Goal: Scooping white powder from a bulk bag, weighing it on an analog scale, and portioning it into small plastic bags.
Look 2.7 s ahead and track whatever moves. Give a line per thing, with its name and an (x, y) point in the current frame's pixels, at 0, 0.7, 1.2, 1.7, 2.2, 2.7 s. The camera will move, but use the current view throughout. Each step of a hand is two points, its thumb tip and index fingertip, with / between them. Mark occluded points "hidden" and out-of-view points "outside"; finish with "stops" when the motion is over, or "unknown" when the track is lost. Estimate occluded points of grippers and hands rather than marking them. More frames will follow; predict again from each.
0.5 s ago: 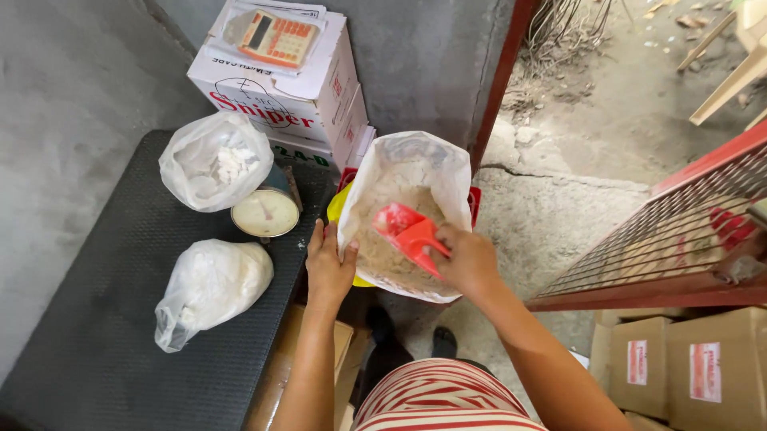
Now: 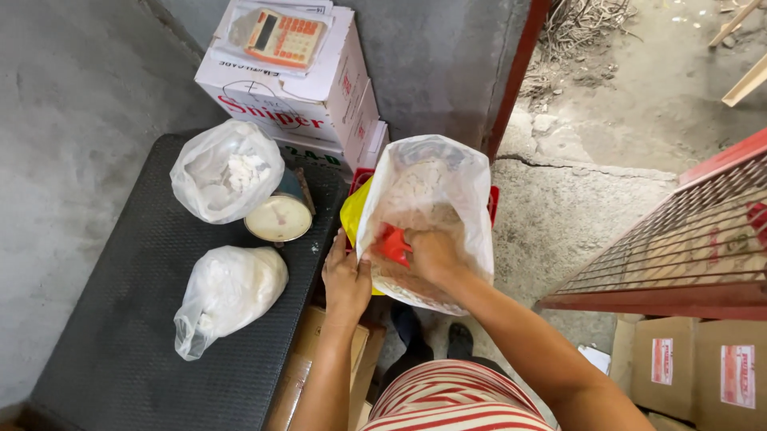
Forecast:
red plastic scoop: (393, 244) (393, 236) (407, 236) (320, 220) (204, 177) (180, 171)
left hand: (366, 256)/(361, 244) (365, 255)/(352, 234) (348, 248)/(328, 225) (254, 254)/(227, 235) (202, 218)/(181, 200) (208, 212)/(194, 197)
right hand: (410, 256)/(412, 245) (404, 250)/(411, 239) (433, 252)/(443, 243) (350, 229)/(359, 220) (223, 180)/(227, 160) (192, 167)/(194, 166)

